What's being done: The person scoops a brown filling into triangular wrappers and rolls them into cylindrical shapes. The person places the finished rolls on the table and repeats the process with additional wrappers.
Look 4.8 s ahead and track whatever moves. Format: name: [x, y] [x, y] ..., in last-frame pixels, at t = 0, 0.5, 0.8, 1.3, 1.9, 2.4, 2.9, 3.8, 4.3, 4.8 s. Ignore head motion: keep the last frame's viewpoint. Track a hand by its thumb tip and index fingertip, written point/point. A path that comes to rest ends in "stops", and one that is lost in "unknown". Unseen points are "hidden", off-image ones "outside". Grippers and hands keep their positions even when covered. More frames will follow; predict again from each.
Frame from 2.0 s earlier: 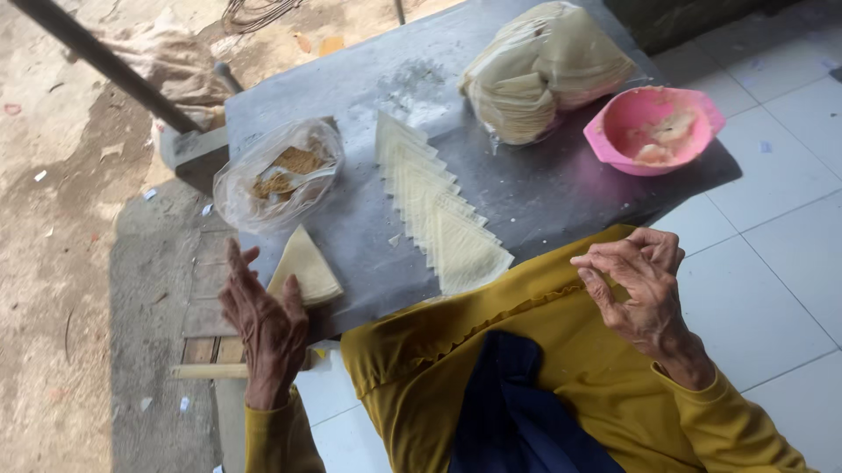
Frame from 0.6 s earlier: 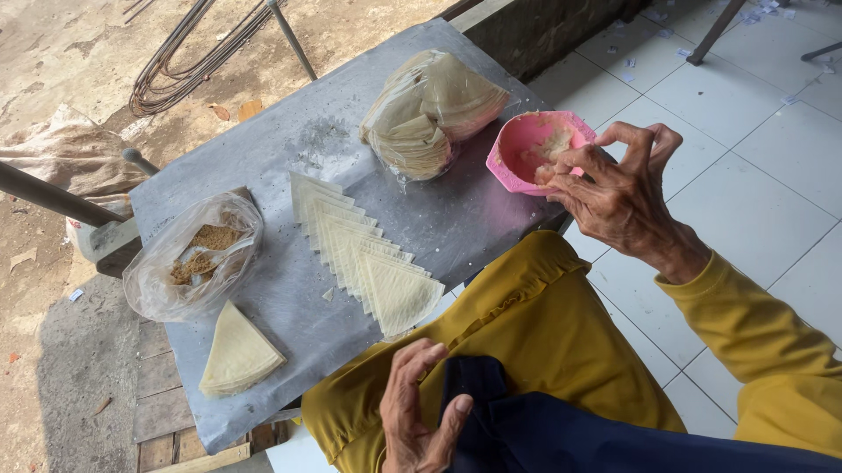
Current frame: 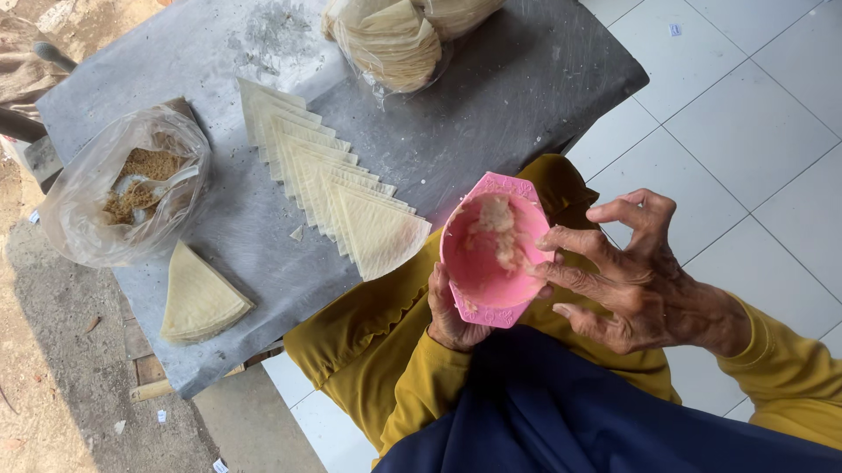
pink plastic bowl of paste: [496, 250] [511, 267] [501, 270] [500, 270] [500, 271] [503, 273] [501, 274] [505, 71] [519, 34] [512, 25]
left hand: [436, 268]/[489, 233] [464, 284]/[510, 244] [459, 289]/[510, 224] [460, 292]/[505, 219] [461, 297]/[506, 226] [465, 294]/[507, 238] [466, 298]/[505, 258] [452, 63]/[466, 41] [497, 31]/outside [339, 230]/[211, 189]
right hand: [559, 306]/[541, 274] [544, 293]/[515, 282] [558, 278]/[537, 271] [548, 279]/[536, 277] [551, 291]/[527, 274] [530, 302]/[516, 299] [558, 301]/[531, 286] [624, 234]/[613, 192] [625, 228]/[607, 177] [416, 210]/[398, 189]

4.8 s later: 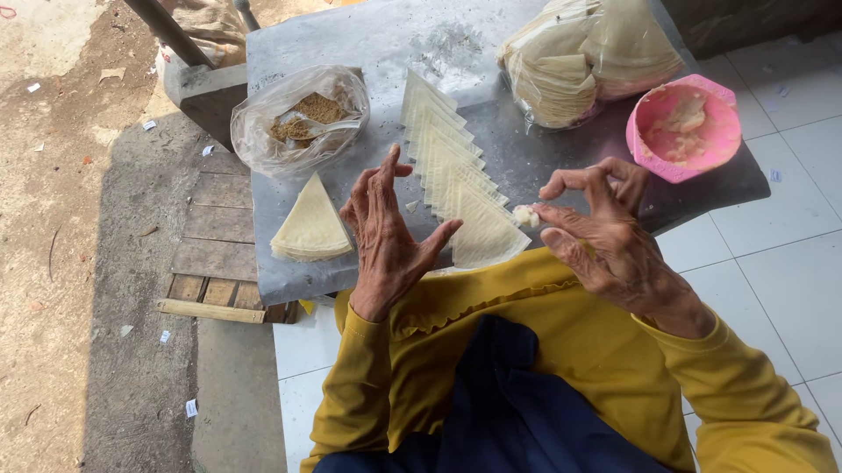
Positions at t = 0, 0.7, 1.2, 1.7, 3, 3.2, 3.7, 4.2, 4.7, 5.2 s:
left hand: [461, 226]/[391, 146] [465, 239]/[392, 154] [466, 238]/[415, 163] [464, 230]/[443, 199] [448, 197]/[417, 148] [452, 188]/[423, 140] [449, 186]/[423, 147] [449, 186]/[421, 146] [449, 188]/[421, 146] [445, 152]/[406, 106]
right hand: [547, 236]/[537, 213] [470, 223]/[477, 209] [467, 217]/[477, 188] [457, 188]/[471, 167] [442, 149]/[455, 132] [443, 151]/[451, 108] [432, 129]/[441, 79] [423, 109]/[435, 61] [418, 96]/[434, 49] [414, 98]/[432, 51]

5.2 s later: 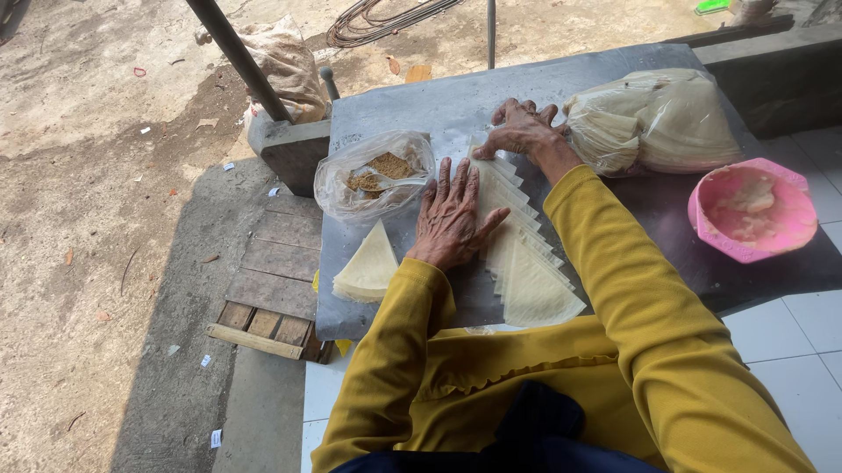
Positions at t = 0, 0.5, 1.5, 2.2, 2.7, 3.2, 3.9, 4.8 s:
right hand: [479, 159]/[499, 119] [476, 147]/[498, 110] [474, 156]/[488, 120] [473, 118]/[492, 94] [487, 195]/[496, 156] [480, 155]/[497, 114] [490, 175]/[499, 130] [488, 130]/[505, 106]

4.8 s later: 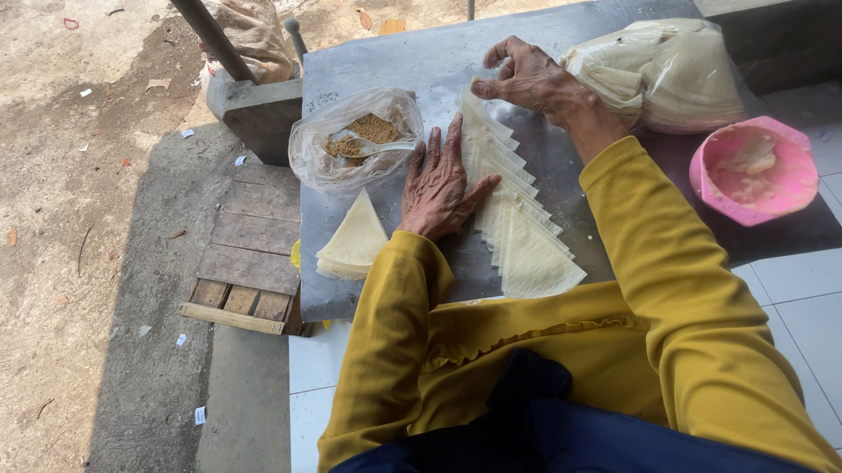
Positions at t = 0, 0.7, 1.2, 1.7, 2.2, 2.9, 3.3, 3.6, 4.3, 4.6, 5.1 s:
left hand: [499, 178]/[455, 116] [492, 175]/[461, 116] [493, 161]/[458, 110] [509, 236]/[455, 117] stops
right hand: [475, 92]/[492, 65] [510, 219]/[512, 167] [504, 223]/[509, 163] [503, 219]/[512, 163] [486, 185]/[505, 127] [479, 157]/[494, 105] [472, 136]/[490, 90] [470, 108]/[493, 73] [509, 213]/[501, 155] [494, 188]/[497, 135] [485, 160]/[490, 111]

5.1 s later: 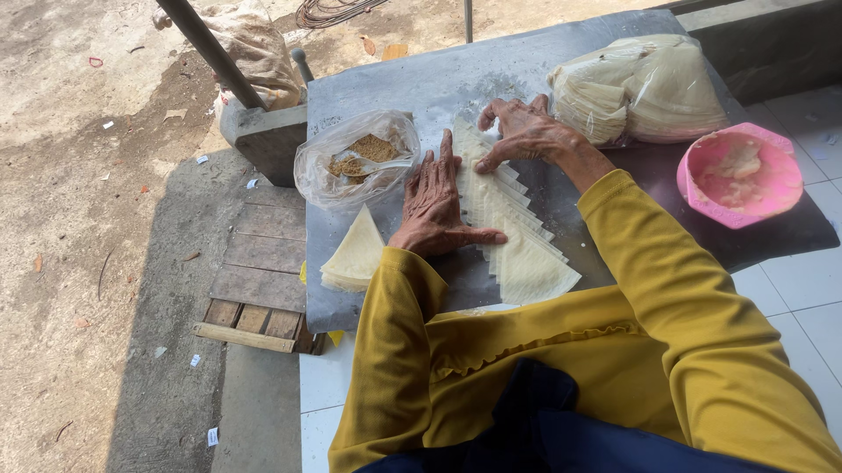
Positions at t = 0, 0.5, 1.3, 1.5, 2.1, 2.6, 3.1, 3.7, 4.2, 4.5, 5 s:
left hand: [505, 243]/[442, 133] [504, 243]/[441, 133] [506, 243]/[441, 134] [506, 243]/[442, 133] [508, 243]/[445, 135] [507, 246]/[451, 135] [508, 249]/[451, 136] [510, 266]/[462, 140] stops
right hand: [483, 173]/[486, 127] [473, 145]/[484, 105] [465, 138]/[482, 99] [465, 132]/[483, 91] [480, 164]/[480, 128] [516, 247]/[508, 205] [516, 247]/[511, 207] [510, 212]/[504, 162] [524, 178]/[528, 139] [513, 244]/[505, 191] [506, 214]/[489, 154]

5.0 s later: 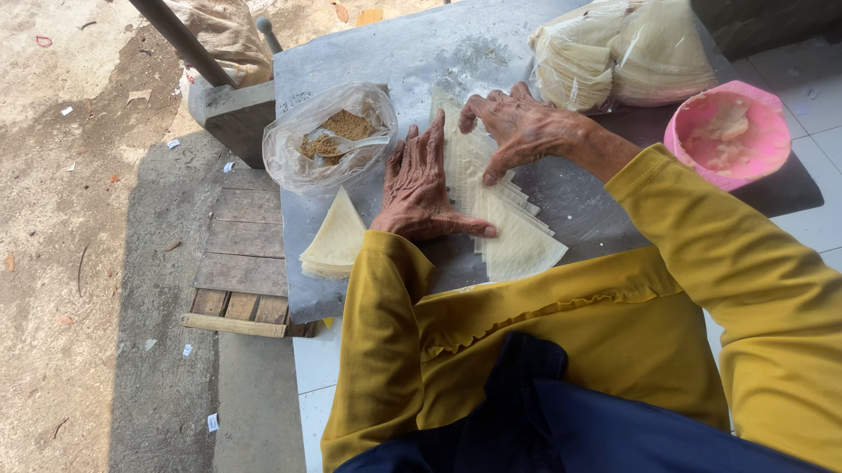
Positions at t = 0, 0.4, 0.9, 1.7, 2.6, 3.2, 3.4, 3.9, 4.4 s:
right hand: [487, 192]/[466, 129] [518, 214]/[473, 162] [506, 187]/[467, 141] [487, 203]/[465, 130] [453, 122]/[468, 72] [451, 143]/[460, 80] [446, 128]/[461, 64] [440, 117]/[453, 52] [429, 92]/[457, 34]

